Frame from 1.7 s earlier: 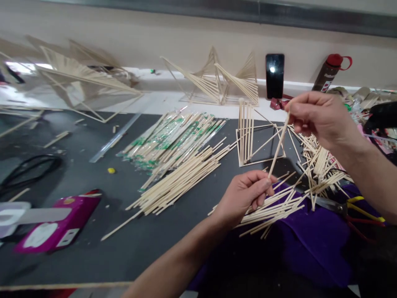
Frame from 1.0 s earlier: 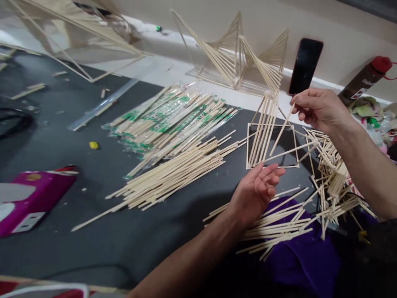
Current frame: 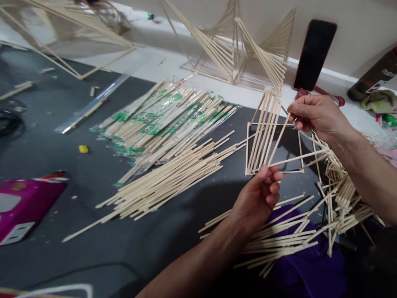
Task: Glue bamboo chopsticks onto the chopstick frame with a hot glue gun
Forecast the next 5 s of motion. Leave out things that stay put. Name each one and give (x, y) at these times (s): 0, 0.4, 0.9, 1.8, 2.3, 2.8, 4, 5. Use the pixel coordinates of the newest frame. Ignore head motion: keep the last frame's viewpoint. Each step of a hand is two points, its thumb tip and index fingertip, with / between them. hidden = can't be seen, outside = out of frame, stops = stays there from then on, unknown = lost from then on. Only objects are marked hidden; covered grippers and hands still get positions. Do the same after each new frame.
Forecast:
bamboo chopstick: (279, 139) (278, 139) (275, 139) (274, 140) (275, 140) (274, 141) (322, 109) (308, 219)
left hand: (267, 167)/(277, 168) (267, 169)/(276, 170) (268, 172)/(275, 172) (269, 171)/(275, 173) (267, 171)/(277, 172) (267, 172)/(276, 173) (293, 196)/(290, 204) (318, 230)/(306, 223)
right hand: (287, 108)/(291, 113) (286, 110)/(287, 113) (282, 113)/(284, 118) (278, 113)/(283, 120) (280, 113)/(283, 120) (279, 113)/(283, 121) (349, 71)/(348, 87) outside/(389, 179)

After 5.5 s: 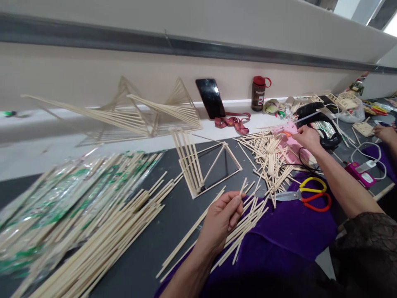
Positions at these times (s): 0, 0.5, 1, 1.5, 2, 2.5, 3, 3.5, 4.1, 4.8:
bamboo chopstick: (239, 196) (239, 196) (240, 185) (245, 190) (229, 190) (229, 190) (232, 192) stops
pink hot glue gun: (289, 130) (288, 121) (277, 119) (275, 124) (275, 139) (264, 151) (264, 155) stops
left hand: (243, 195)/(244, 198) (243, 194)/(245, 198) (247, 181)/(248, 185) (250, 186)/(251, 191) (231, 182)/(238, 185) (228, 184)/(237, 184) (230, 185)/(240, 185) stops
right hand: (294, 136)/(297, 136) (291, 137)/(293, 136) (283, 144)/(279, 139) (279, 144)/(278, 137) (276, 156)/(271, 158) (268, 165)/(268, 177) (267, 167)/(273, 182) (266, 166)/(274, 181) (265, 167)/(273, 180) (265, 170)/(274, 182)

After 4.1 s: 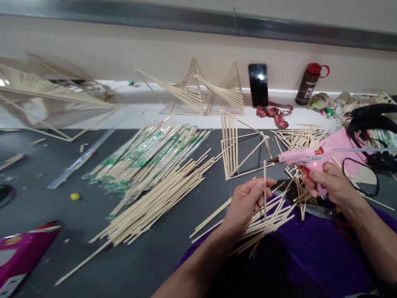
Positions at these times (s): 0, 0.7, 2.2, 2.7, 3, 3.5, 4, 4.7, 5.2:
bamboo chopstick: (265, 188) (265, 188) (227, 164) (228, 164) (227, 164) (229, 163) (234, 164) (240, 166) (245, 170)
pink hot glue gun: (307, 157) (306, 159) (300, 170) (301, 169) (301, 169) (310, 157) (322, 148) (333, 147) (331, 131)
left hand: (266, 180)/(274, 184) (266, 180)/(273, 185) (231, 161)/(229, 159) (230, 161)/(229, 158) (230, 161)/(228, 158) (232, 160)/(229, 159) (242, 163)/(236, 160) (247, 168)/(242, 162) (253, 171)/(250, 165)
right hand: (308, 173)/(311, 189) (307, 177)/(312, 192) (299, 189)/(310, 202) (299, 187)/(310, 201) (299, 186)/(310, 200) (315, 177)/(301, 180) (324, 184)/(309, 164) (323, 177)/(322, 153) (319, 137)/(321, 135)

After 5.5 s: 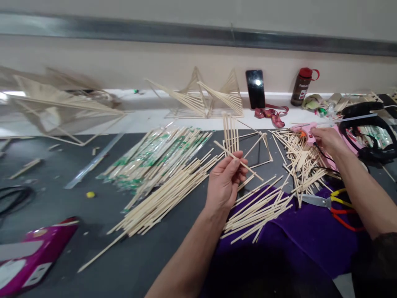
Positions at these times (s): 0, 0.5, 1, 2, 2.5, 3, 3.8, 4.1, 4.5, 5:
bamboo chopstick: (239, 161) (253, 163) (243, 142) (240, 141) stops
pink hot glue gun: (306, 131) (296, 125) stops
left hand: (242, 159)/(242, 155) (257, 162)/(259, 157) (247, 139)/(250, 144) (241, 166)/(247, 163) (240, 166)/(245, 162) (242, 165)/(245, 162) (242, 170)/(245, 165) stops
right hand: (309, 132)/(314, 135) (270, 150)/(265, 156) (236, 123)/(242, 129) (235, 125)/(240, 127) (234, 126)/(239, 129) (233, 127)/(238, 130) (234, 130)/(239, 133) (234, 132)/(240, 133) (234, 131)/(240, 133) (230, 132)/(239, 133)

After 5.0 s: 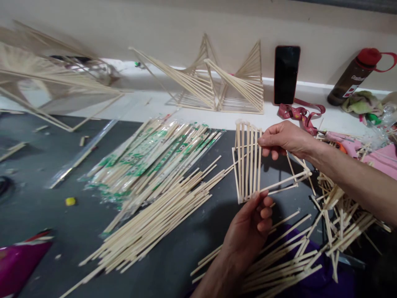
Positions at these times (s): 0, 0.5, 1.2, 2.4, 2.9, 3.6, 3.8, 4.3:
right hand: (251, 145)/(263, 148) (251, 144)/(266, 150) (260, 133)/(254, 131) stops

